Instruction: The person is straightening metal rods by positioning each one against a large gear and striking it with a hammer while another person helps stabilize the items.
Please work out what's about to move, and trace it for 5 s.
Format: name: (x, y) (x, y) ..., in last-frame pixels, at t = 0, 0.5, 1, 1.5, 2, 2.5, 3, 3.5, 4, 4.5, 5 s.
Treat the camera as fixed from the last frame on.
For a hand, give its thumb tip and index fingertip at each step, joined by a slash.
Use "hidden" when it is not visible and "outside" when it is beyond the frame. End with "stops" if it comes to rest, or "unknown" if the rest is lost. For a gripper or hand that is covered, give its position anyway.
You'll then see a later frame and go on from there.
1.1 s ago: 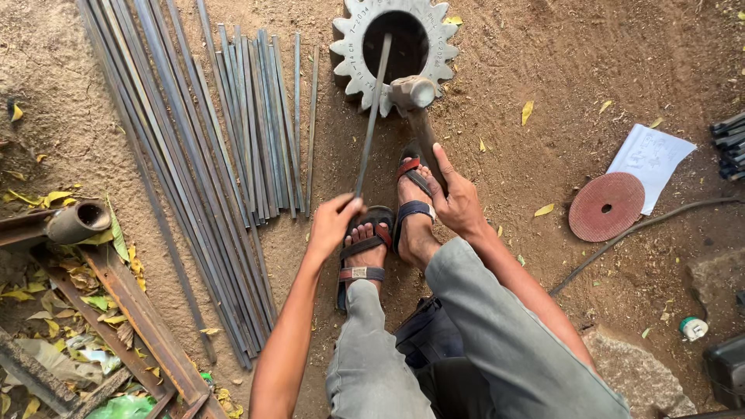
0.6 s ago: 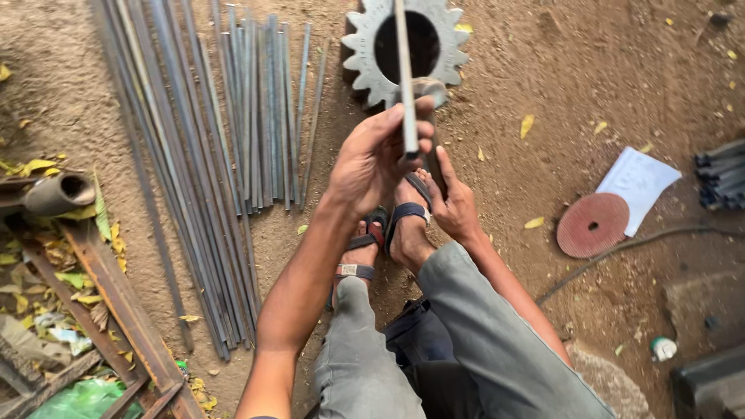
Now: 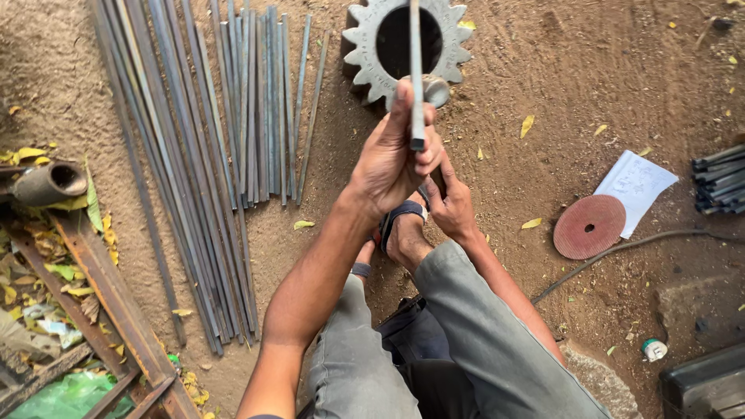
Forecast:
square metal rod: (416, 68) (394, 79) (416, 71) (416, 66) (386, 76) (383, 92) (390, 66) (399, 73) (406, 76) (395, 82) (393, 79)
wooden-handled hammer: (433, 102) (507, 56) (457, 117) (463, 110) (438, 62) (445, 103) (444, 116) (446, 111) (449, 108) (503, 113) (493, 123)
left hand: (391, 93)/(428, 117) (375, 158)/(378, 175) (402, 114)/(433, 128) (389, 102)/(422, 129) (384, 139)/(387, 160) (380, 165)/(386, 184) (370, 96)/(409, 111) (371, 94)/(412, 126) (385, 96)/(417, 139) (449, 173)/(418, 173) (362, 151)/(358, 143)
right hand: (427, 181)/(441, 146) (469, 130)/(499, 97) (444, 177)/(466, 146) (455, 174)/(478, 141) (436, 137)/(455, 92) (435, 173)/(453, 137) (437, 178)/(457, 144) (436, 176)/(456, 145) (438, 179)/(450, 153) (474, 188)/(507, 153) (472, 192)/(500, 160)

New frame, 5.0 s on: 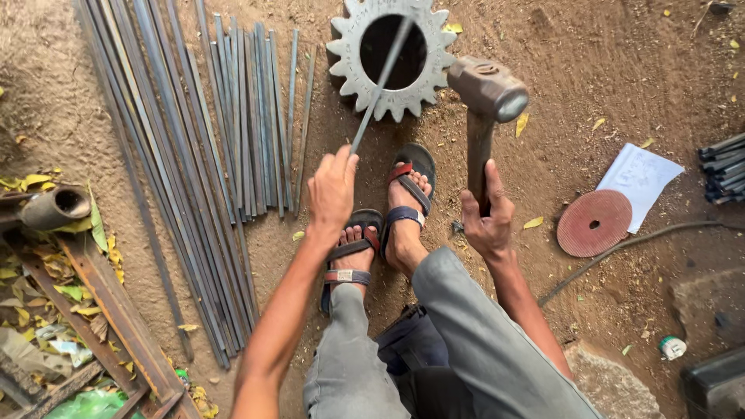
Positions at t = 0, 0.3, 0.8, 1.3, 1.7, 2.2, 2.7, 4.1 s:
square metal rod: (381, 84) (381, 83) (381, 96) (377, 98) (396, 78) (395, 88) (372, 95) (361, 86)
wooden-handled hammer: (482, 122) (569, 47) (466, 31) (442, 63) (441, 107) (441, 101) (418, 51) (413, 44)
left hand: (354, 157)/(350, 149) (364, 160)/(361, 167) (368, 157)/(381, 169) (367, 148)/(385, 159) (379, 105)/(425, 91) (381, 128)/(417, 133) (367, 167)/(374, 186) (351, 161)/(356, 180)
right hand: (465, 193)/(492, 159) (515, 127)/(566, 91) (460, 86)/(485, 23) (439, 141)/(456, 94) (437, 177)/(456, 138) (438, 177)/(458, 139) (417, 124)/(433, 81) (416, 114)/(435, 70)

